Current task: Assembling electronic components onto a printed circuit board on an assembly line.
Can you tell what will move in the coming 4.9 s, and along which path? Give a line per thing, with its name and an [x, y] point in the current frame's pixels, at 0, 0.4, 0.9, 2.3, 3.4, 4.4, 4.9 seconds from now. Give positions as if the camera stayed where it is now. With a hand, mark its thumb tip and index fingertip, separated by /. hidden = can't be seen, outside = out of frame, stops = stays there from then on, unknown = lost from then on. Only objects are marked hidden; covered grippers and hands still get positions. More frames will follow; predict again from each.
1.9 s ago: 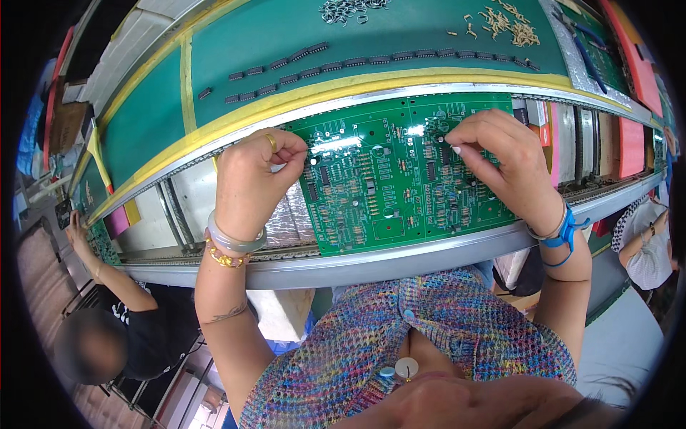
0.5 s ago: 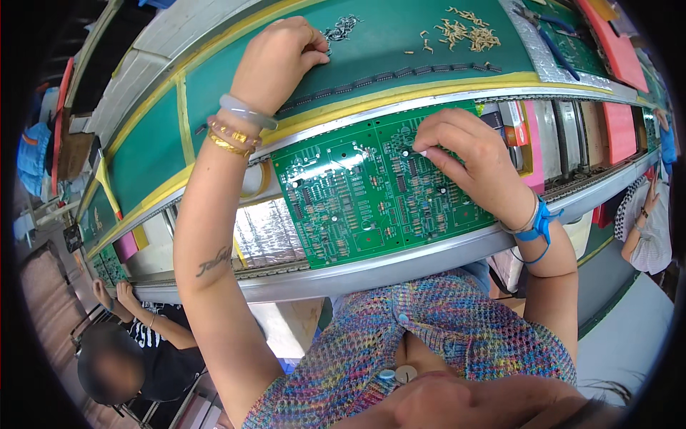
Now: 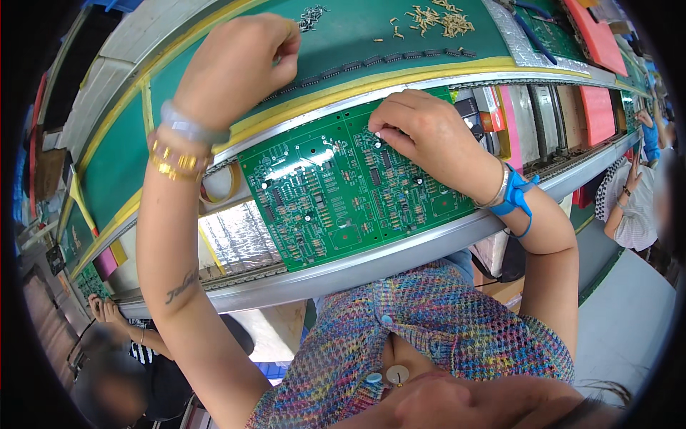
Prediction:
left hand: [287, 59]/[285, 52] [247, 177]/[255, 164] [250, 187]/[252, 173] [256, 179]/[256, 171] [264, 62]/[263, 52] [278, 52]/[282, 43] [250, 186]/[252, 175]
right hand: [385, 133]/[384, 127] [387, 134]/[384, 128] [383, 126]/[373, 121] [400, 149]/[399, 139] [397, 139]/[391, 129] [390, 128]/[387, 122] [384, 131]/[380, 123]

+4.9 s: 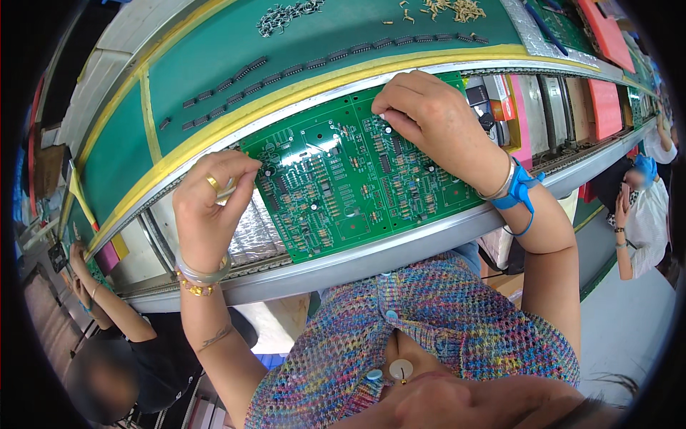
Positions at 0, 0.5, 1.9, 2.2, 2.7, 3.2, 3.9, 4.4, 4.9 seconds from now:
left hand: [250, 175]/[253, 164] [254, 175]/[256, 163] [256, 164]/[255, 154] [260, 162]/[261, 154] [247, 144]/[245, 132] [258, 37]/[260, 28] [254, 45]/[254, 35] [271, 178]/[275, 161] [266, 176]/[268, 158]
right hand: [390, 117]/[386, 109] [384, 100]/[374, 96] [291, 20]/[290, 17] [304, 15]/[304, 11] [299, 32]/[307, 21] [399, 113]/[391, 104] [400, 109]/[399, 101] [392, 109]/[391, 101] [391, 109]/[386, 103]

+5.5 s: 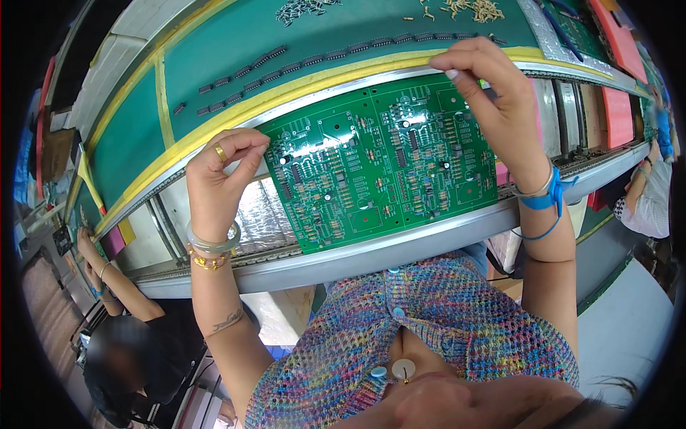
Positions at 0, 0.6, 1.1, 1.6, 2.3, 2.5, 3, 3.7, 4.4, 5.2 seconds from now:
handful of beige resistors: hidden hidden hidden hidden hidden [459, 5] outside [411, 136] [426, 178] [456, 223]
left hand: [262, 152]/[264, 137] [264, 151]/[261, 140] [261, 151]/[258, 141] [261, 152]/[268, 141] [254, 174]/[268, 156] [246, 169]/[261, 154] [355, 73]/[379, 59] [384, 84]/[429, 87] [419, 142]/[456, 144] [455, 196]/[462, 200]
right hand: [447, 77]/[435, 67] [437, 84]/[424, 78] [435, 86]/[423, 80] [438, 87]/[425, 82] [480, 22]/outside [446, 18]/outside outside [443, 145]/[439, 130] [449, 187]/[451, 169] [478, 212]/[485, 197]

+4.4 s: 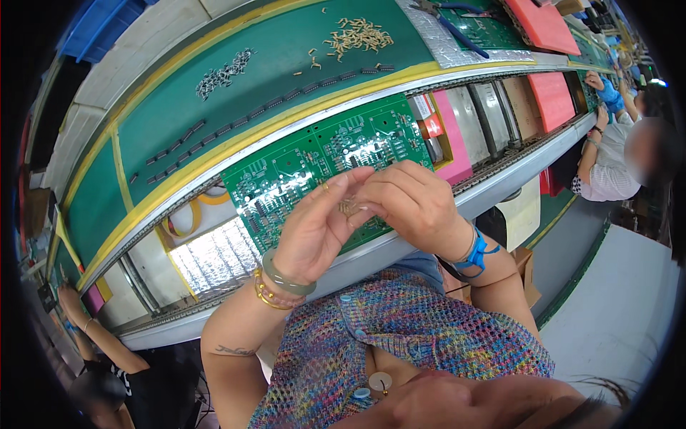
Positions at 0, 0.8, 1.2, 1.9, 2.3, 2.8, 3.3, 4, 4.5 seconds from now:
handful of beige resistors: [347, 206] [385, 239] [358, 218] [368, 217] [382, 225] [356, 218] hidden hidden hidden
beige resistor: hidden [391, 223] [419, 138] [409, 119] stops
beige resistor: hidden hidden hidden hidden hidden hidden [396, 226] [420, 142] [418, 142]
left hand: [334, 177]/[370, 171] [378, 216]/[388, 219] [374, 209]/[384, 194] [364, 193]/[385, 187] [378, 209]/[387, 207] [385, 215]/[390, 199] [393, 237]/[398, 224] [377, 208]/[388, 196] [381, 207]/[391, 194]
right hand: [369, 209]/[365, 193] [403, 225]/[402, 210] [420, 148]/[422, 141] [416, 123]/[422, 124] [417, 121]/[422, 121] [429, 140]/[417, 124] [412, 232]/[402, 216] [428, 147]/[429, 141] [425, 148]/[427, 144]

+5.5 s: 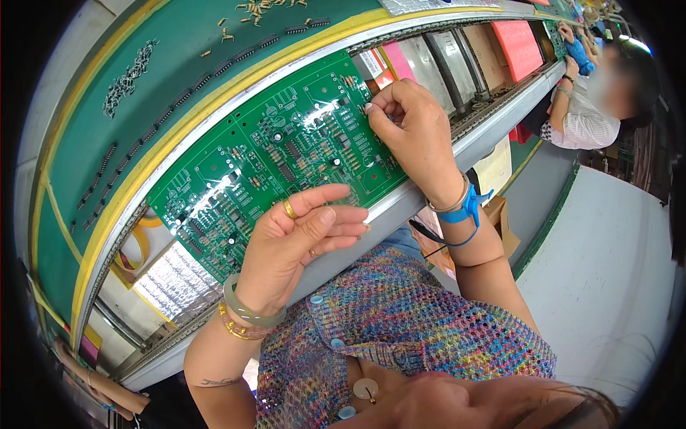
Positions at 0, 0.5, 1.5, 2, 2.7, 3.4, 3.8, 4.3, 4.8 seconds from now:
handful of beige resistors: hidden [319, 221] hidden hidden [323, 230] [357, 233] [354, 235] [351, 238] [348, 241]
beige resistor: hidden hidden [362, 235] [395, 133] [381, 135] stops
left hand: [329, 208]/[345, 186] [299, 186]/[333, 167] [342, 232]/[353, 225] [339, 218]/[351, 190] [344, 221]/[349, 189] [350, 231]/[356, 196] [343, 226]/[352, 198] [335, 219]/[346, 191] [341, 223]/[346, 218]
right hand: [376, 114]/[383, 110] [350, 217]/[342, 201] [368, 232]/[367, 218] [397, 141]/[401, 135] [391, 137]/[397, 134] [396, 112]/[401, 104] [380, 107]/[385, 98] [399, 138]/[396, 128] [361, 232]/[355, 216]

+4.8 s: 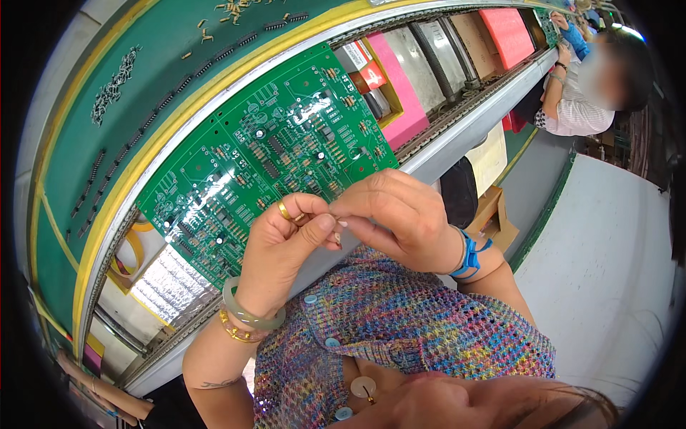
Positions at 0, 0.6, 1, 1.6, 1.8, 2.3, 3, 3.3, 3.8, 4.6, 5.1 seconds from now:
handful of beige resistors: [336, 236] hidden hidden [331, 238] [325, 237] [310, 234] [347, 242] [342, 243] [350, 254] [346, 257] [344, 260]
beige resistor: [334, 218] [341, 227] [354, 207] [370, 126] [368, 125] [368, 126] hidden hidden hidden hidden hidden
left hand: [327, 218]/[332, 212] [339, 238]/[340, 222] [328, 218]/[344, 196] [328, 217]/[348, 205] [338, 225]/[351, 206] [343, 233]/[348, 215] [340, 226]/[346, 216] [331, 220]/[342, 216] [343, 229]/[356, 227] [347, 238]/[353, 230] [347, 237]/[353, 231]
right hand: [348, 226]/[340, 210] [359, 236]/[347, 224] [368, 205]/[361, 195] [380, 127]/[384, 123] [379, 126]/[386, 125] [377, 128]/[381, 123] [378, 125]/[377, 116] [359, 225]/[354, 205] [367, 238]/[363, 226] [366, 245]/[363, 233] [364, 239]/[363, 230]

